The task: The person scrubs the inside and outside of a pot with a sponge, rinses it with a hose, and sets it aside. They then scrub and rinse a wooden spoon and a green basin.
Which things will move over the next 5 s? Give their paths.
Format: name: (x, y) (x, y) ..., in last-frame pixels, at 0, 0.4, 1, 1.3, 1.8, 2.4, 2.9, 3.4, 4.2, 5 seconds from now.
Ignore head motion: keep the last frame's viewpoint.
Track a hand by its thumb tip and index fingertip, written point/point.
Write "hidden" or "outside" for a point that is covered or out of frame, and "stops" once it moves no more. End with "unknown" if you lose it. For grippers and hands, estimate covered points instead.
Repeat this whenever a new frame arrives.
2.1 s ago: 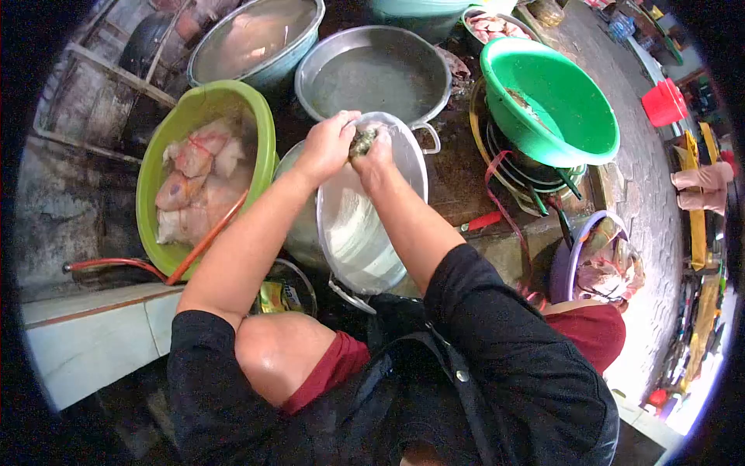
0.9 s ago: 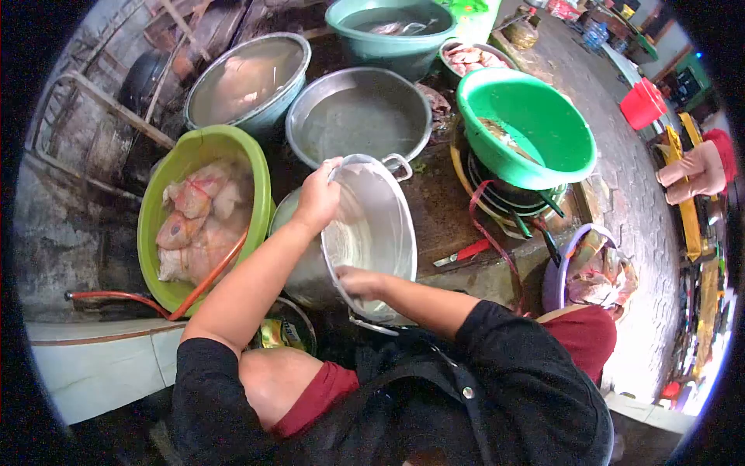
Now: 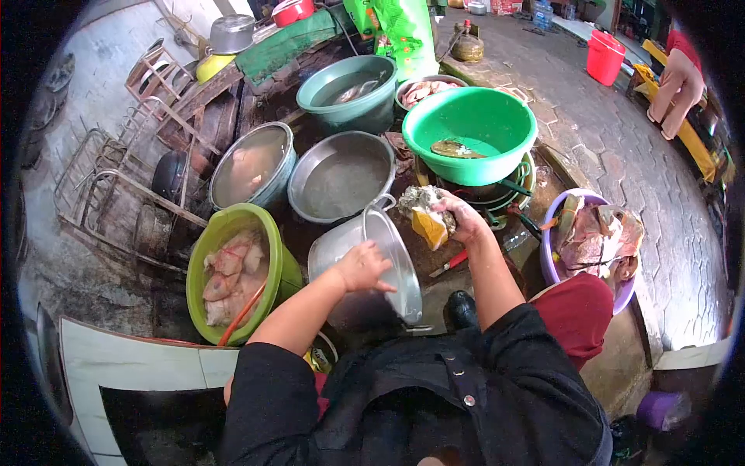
aluminium pot with two handles: (364, 271) (371, 287) (346, 273) (340, 273) (339, 272) (346, 258) (347, 269) (345, 263) (349, 282) (355, 265)
yellow sponge with scouring pad: (427, 218) (426, 205) (340, 232) (333, 221) (339, 229) (365, 288) (311, 260) (364, 296) (324, 229) (352, 250)
left hand: (395, 285)/(382, 265) (379, 243)/(353, 244) (308, 239)/(310, 246) (300, 236)/(303, 243) (305, 235)/(303, 239) (307, 220)/(304, 223) (299, 216)/(306, 224) (304, 217)/(307, 226) (309, 251)/(320, 253) (310, 222)/(329, 229)
right hand: (438, 207)/(425, 191) (439, 197)/(425, 171) (336, 254)/(333, 234) (325, 234)/(335, 217) (340, 246)/(341, 226) (361, 308)/(348, 304) (327, 267)/(310, 258) (366, 315)/(355, 312) (334, 240)/(333, 222) (341, 286)/(339, 271)

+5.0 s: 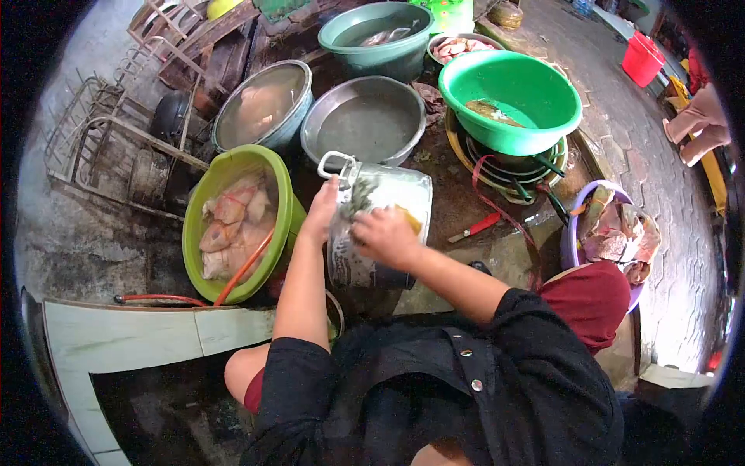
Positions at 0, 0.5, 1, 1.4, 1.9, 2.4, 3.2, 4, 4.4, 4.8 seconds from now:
aluminium pot with two handles: (380, 224) (378, 228) (365, 231) (378, 231) (371, 232) (384, 229) (376, 244) (373, 246) (381, 229) (398, 225)
yellow sponge with scouring pad: (380, 207) (416, 181) (391, 211) (413, 196) (341, 238) (411, 191) (429, 217) (433, 225) (423, 221) (429, 247)
left hand: (333, 171)/(353, 180) (332, 200)/(338, 201) (335, 178)/(346, 183) (323, 219)/(341, 210) (356, 185)/(348, 194) (353, 202)/(342, 212) (319, 215)/(312, 230) (312, 232)/(315, 244) (324, 227)/(325, 237) (352, 218)/(351, 225)
right hand: (362, 247)/(363, 231) (404, 163)/(416, 153) (386, 237)/(387, 220) (402, 178)/(411, 167) (348, 260)/(343, 242) (399, 174)/(412, 164) (419, 203)/(421, 200) (436, 204)/(432, 216) (428, 202)/(432, 205) (431, 232)/(424, 235)

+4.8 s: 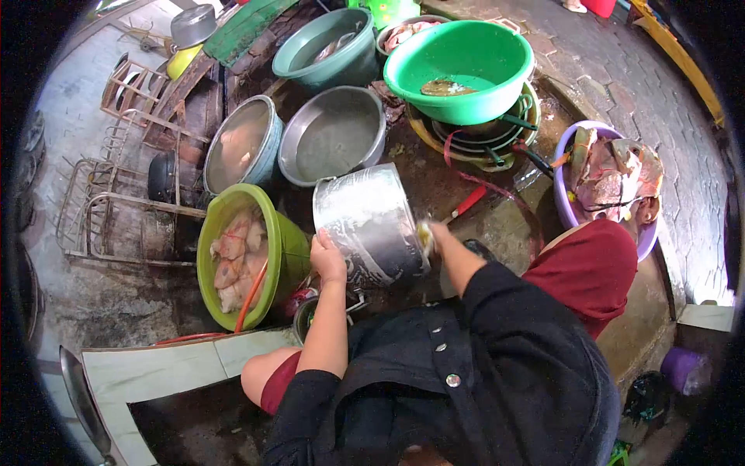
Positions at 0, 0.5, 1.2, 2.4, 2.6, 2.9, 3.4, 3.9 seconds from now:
aluminium pot with two handles: (369, 225) (372, 224) (336, 238) (342, 237) (339, 236) (335, 237) stops
yellow sponge with scouring pad: (424, 236) (441, 190) hidden hidden hidden hidden hidden hidden
orange water hose: (249, 298) (249, 298) (251, 294) (259, 274) (254, 274) (254, 273) (250, 273) (246, 269)
left hand: (322, 229)/(327, 235) (334, 228)/(335, 231) (261, 251)/(265, 252) (233, 304)/(238, 297) (230, 304)/(235, 298) stops
right hand: (422, 221)/(416, 226) (438, 165)/(432, 169) (324, 254)/(306, 225) (310, 217)/(307, 201) (308, 219)/(303, 205) (297, 223)/(297, 215) (306, 242)/(294, 219) (309, 235)/(292, 219)

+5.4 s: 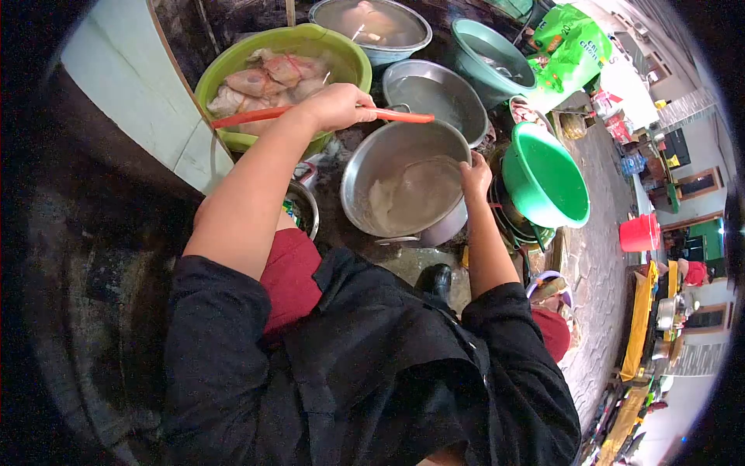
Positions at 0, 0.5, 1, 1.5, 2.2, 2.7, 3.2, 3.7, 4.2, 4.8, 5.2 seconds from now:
aluminium pot with two handles: (407, 182) (403, 181) (422, 177) (418, 175) (404, 206) (401, 184) (394, 179) (406, 176) (405, 194) (408, 178) (406, 179)
orange water hose: (343, 112) (317, 133) (309, 137) (313, 122) (343, 120) (355, 132) (358, 124) (341, 109) (334, 112) (360, 116) (365, 119)
left hand: (374, 119)/(372, 112) (343, 159)/(337, 152) (332, 161)/(328, 153) (308, 122)/(307, 125) (340, 118)/(342, 120) (363, 141)/(359, 136) (383, 136)/(381, 132) (350, 118)/(350, 112) (351, 121)/(347, 116) (384, 126)/(384, 120) (396, 133)/(397, 127)
right hand: (465, 163)/(470, 153) (459, 165)/(467, 154) (445, 185)/(442, 166) (432, 206)/(425, 190) (415, 271)/(402, 263) (406, 251)/(403, 247) (401, 246)/(399, 243) (437, 183)/(437, 180) (451, 166)/(457, 156) (455, 215)/(473, 206) (459, 159)/(459, 153)

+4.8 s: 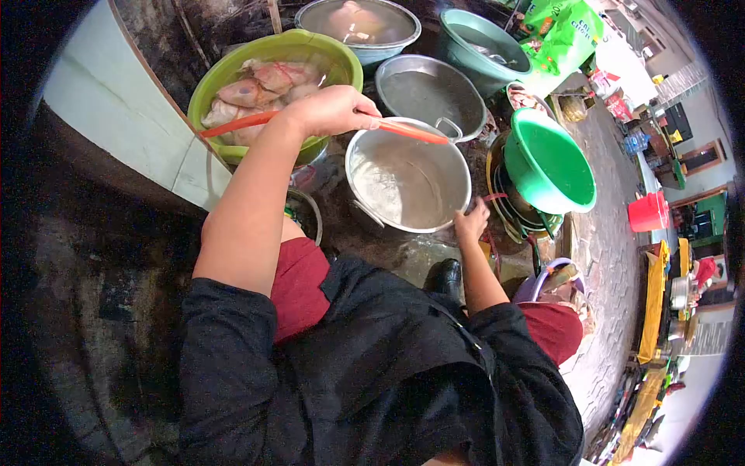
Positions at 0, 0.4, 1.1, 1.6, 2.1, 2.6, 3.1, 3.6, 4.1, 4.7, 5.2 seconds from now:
orange water hose: (349, 119) (355, 122) (347, 140) (319, 126) (319, 132) (330, 121) (348, 132) (350, 143) (330, 147) (322, 137) (320, 155)
left hand: (375, 127)/(375, 121) (387, 133)/(389, 126) (370, 155)/(372, 149) (345, 139)/(341, 133) (341, 145)/(337, 141) (342, 124)/(337, 122) (362, 138)/(359, 134) (384, 153)/(382, 150) (369, 163)/(364, 163) (362, 152)/(356, 151) (343, 173)/(340, 170)
right hand: (459, 209)/(477, 198) (458, 152)/(458, 145) (446, 212)/(451, 209) (371, 143)/(357, 153) (363, 189)/(363, 196) (368, 137)/(357, 142) (396, 138)/(390, 140) (440, 189)/(443, 187) (367, 182)/(370, 170) (397, 183)/(403, 176) (368, 218)/(357, 221)

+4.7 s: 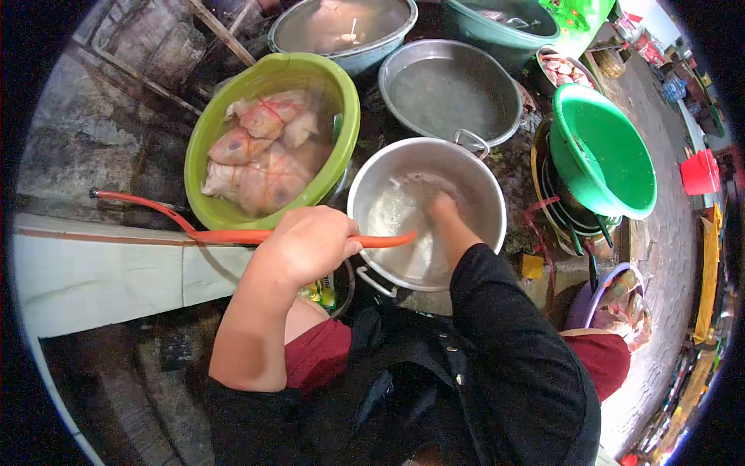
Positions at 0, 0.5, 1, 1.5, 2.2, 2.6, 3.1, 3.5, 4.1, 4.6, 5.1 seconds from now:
aluminium pot with two handles: (426, 214) (426, 214) (426, 214) (431, 230) (430, 248) (437, 234) (455, 218) (485, 182) (634, 171) (694, 388) outside
orange water hose: (303, 239) (305, 268) (291, 277) (294, 287) (280, 298) (267, 282) (281, 218) (302, 183) (350, 197) (360, 202) (381, 231)
left hand: (356, 247)/(351, 239) (335, 286)/(334, 274) (317, 297)/(312, 281) (316, 305)/(313, 286) (275, 316)/(279, 291) (271, 299)/(278, 278) (283, 234)/(285, 220) (304, 191)/(302, 186) (363, 186)/(353, 193) (341, 208)/(340, 210) (388, 225)/(383, 224)
right hand: (431, 204)/(437, 193) (396, 275)/(387, 273) (384, 267)/(388, 266) (397, 294)/(406, 283) (429, 250)/(446, 242) (497, 210)/(503, 217) (541, 216)/(532, 221) (579, 225)/(566, 218) unknown

